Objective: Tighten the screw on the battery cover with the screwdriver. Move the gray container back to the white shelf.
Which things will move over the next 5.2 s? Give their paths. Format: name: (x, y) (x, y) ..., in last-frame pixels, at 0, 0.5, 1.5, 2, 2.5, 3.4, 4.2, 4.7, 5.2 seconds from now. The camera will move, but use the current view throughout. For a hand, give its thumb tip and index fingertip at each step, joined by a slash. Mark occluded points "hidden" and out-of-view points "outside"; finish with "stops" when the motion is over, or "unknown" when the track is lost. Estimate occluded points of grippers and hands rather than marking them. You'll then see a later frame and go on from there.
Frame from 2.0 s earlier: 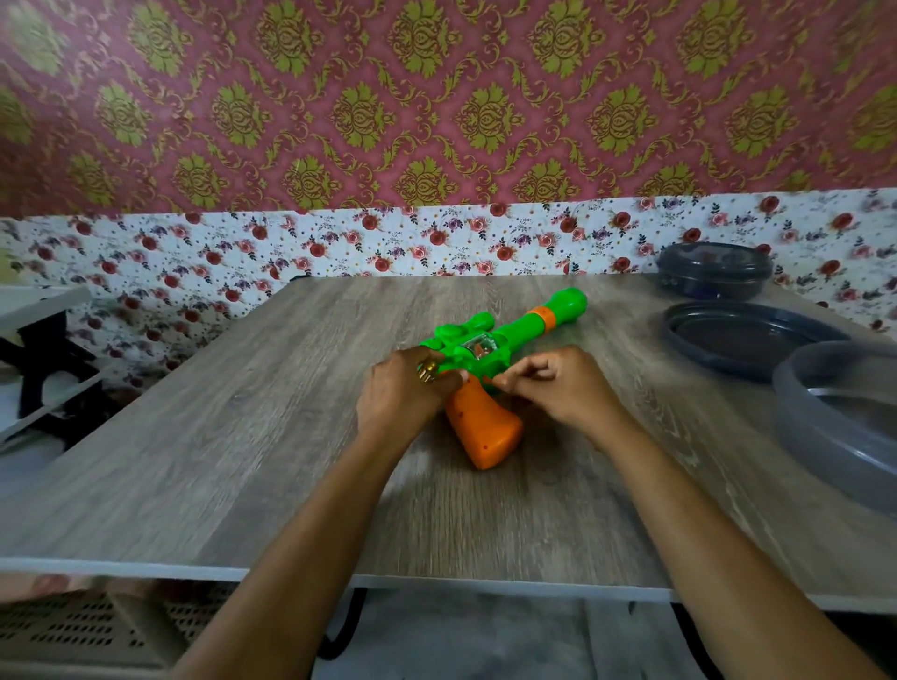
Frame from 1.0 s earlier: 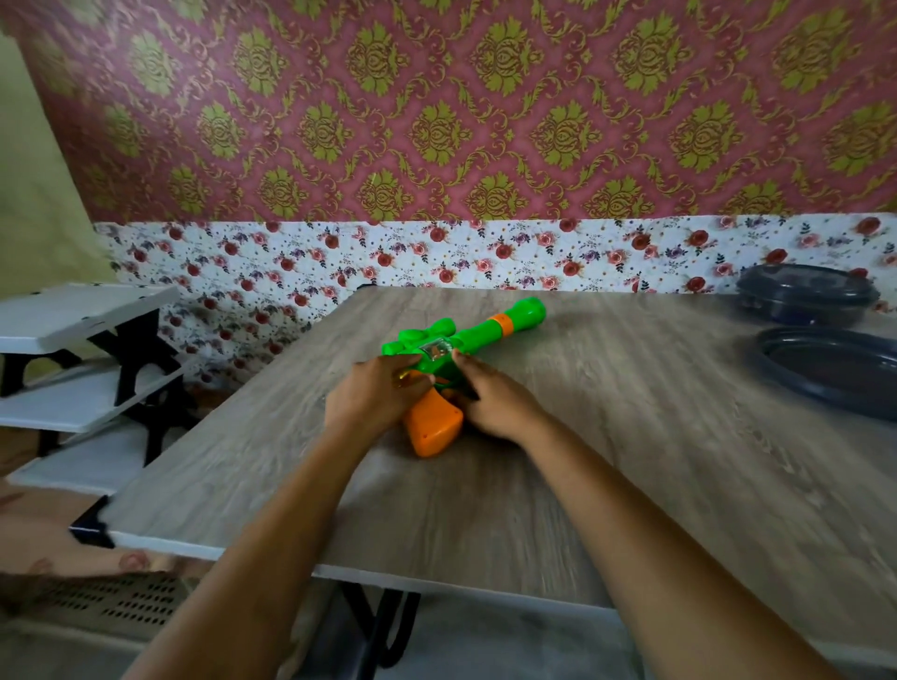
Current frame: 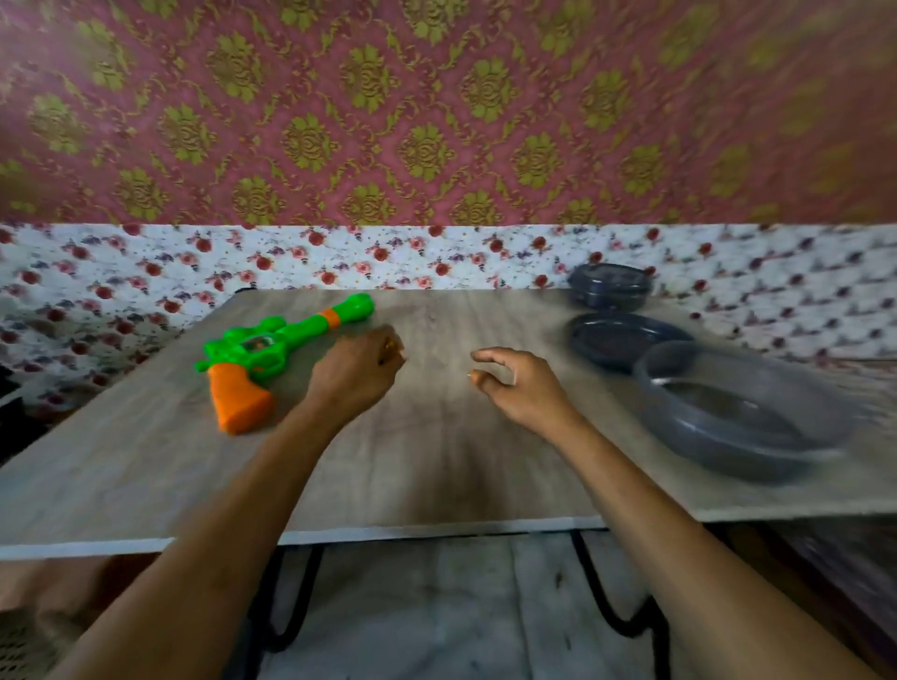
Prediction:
small yellow screwdriver: (390, 349) (590, 350) (476, 302) (492, 381) (490, 388) (483, 374) (527, 322) (486, 408) (489, 401)
large translucent gray container: (740, 409) (711, 413) (606, 394) (603, 412) (605, 420) (597, 415) (595, 415) (602, 410) (581, 388)
large dark gray round lid: (626, 341) (626, 341) (538, 267) (587, 357) (604, 365) (598, 365) (596, 366) (602, 361) (583, 342)
left hand: (403, 349)/(390, 364) (599, 355)/(598, 340) (488, 229)/(485, 244) (523, 330)/(524, 342) (549, 335)/(540, 356) (544, 334)/(534, 354) (562, 312)/(532, 340) (563, 348)/(544, 381) (544, 333)/(531, 358)
right hand: (470, 371)/(469, 354) (751, 376)/(781, 346) (682, 352)/(705, 342) (715, 345)/(707, 370) (681, 361)/(681, 375) (669, 360)/(678, 368) (674, 323)/(672, 354) (666, 366)/(675, 372) (636, 348)/(649, 349)

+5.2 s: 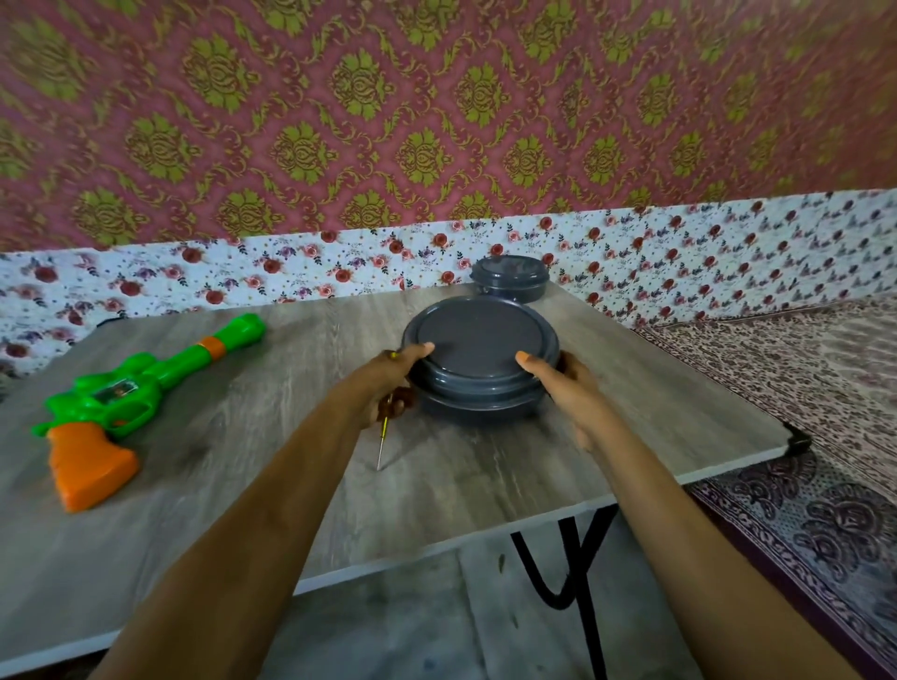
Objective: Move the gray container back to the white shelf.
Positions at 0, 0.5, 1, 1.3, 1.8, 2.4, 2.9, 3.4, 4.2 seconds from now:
small yellow screwdriver: (385, 419) (315, 360) (278, 306) (305, 300) (356, 292) (331, 290) (52, 307) outside hidden
large translucent gray container: (479, 390) (356, 320) (332, 248) (360, 241) (403, 243) (378, 237) (122, 221) outside outside
large dark gray round lid: (479, 342) (353, 284) (331, 207) (361, 204) (405, 216) (378, 207) (108, 177) outside hidden
small gray lidded container: (510, 278) (510, 278) (510, 278) (510, 278) (511, 275) (485, 265) (311, 263) (126, 273) outside
left hand: (433, 342)/(424, 368) (321, 293)/(322, 313) (291, 238)/(286, 267) (318, 236)/(310, 264) (359, 246)/(352, 263) (328, 241)/(321, 256) (35, 236)/(36, 245) outside unknown
right hand: (518, 349)/(535, 345) (389, 298)/(405, 294) (412, 240)/(427, 264) (472, 253)/(478, 275) (514, 259)/(520, 287) (490, 249)/(517, 269) (319, 240)/(329, 261) (119, 246)/(139, 269) outside

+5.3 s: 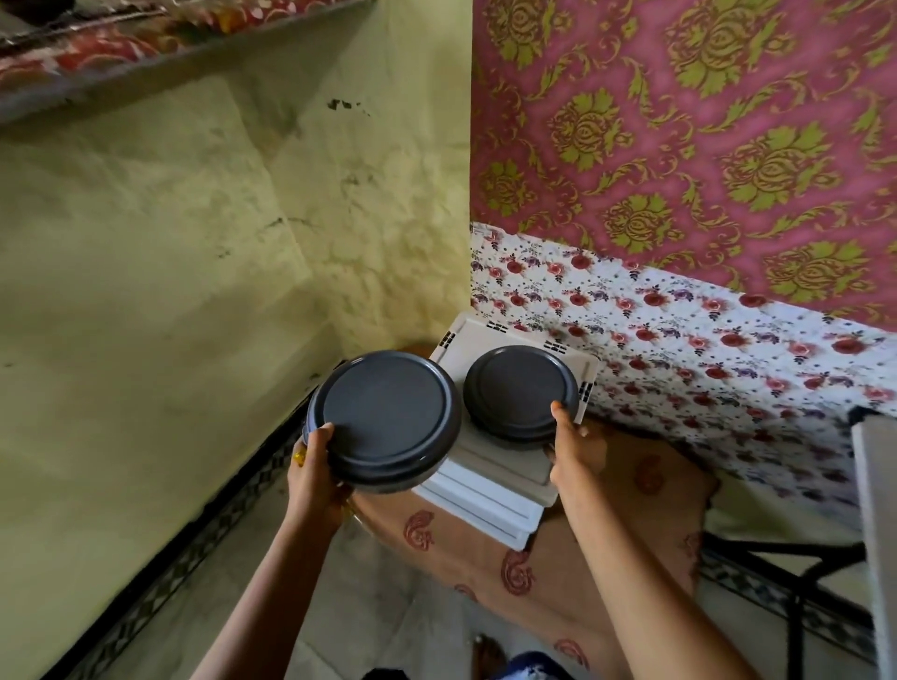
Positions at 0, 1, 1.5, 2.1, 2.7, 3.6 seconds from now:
small yellow screwdriver: (301, 456) (357, 569) (435, 478) (420, 480) (349, 411) (444, 389)
large translucent gray container: (385, 446) (409, 553) (469, 487) (463, 476) stops
large dark gray round lid: (384, 412) (423, 517) (472, 476) (463, 470) stops
left hand: (333, 426)/(332, 428) (379, 488)/(393, 493) (443, 438)/(446, 439) (421, 437)/(427, 445) (337, 421)/(344, 412) (439, 400)/(430, 402)
right hand: (557, 399)/(562, 434) (457, 545)/(472, 542) (507, 477)/(524, 472) (491, 489)/(505, 489) (458, 472)/(456, 459) (487, 435)/(516, 411)

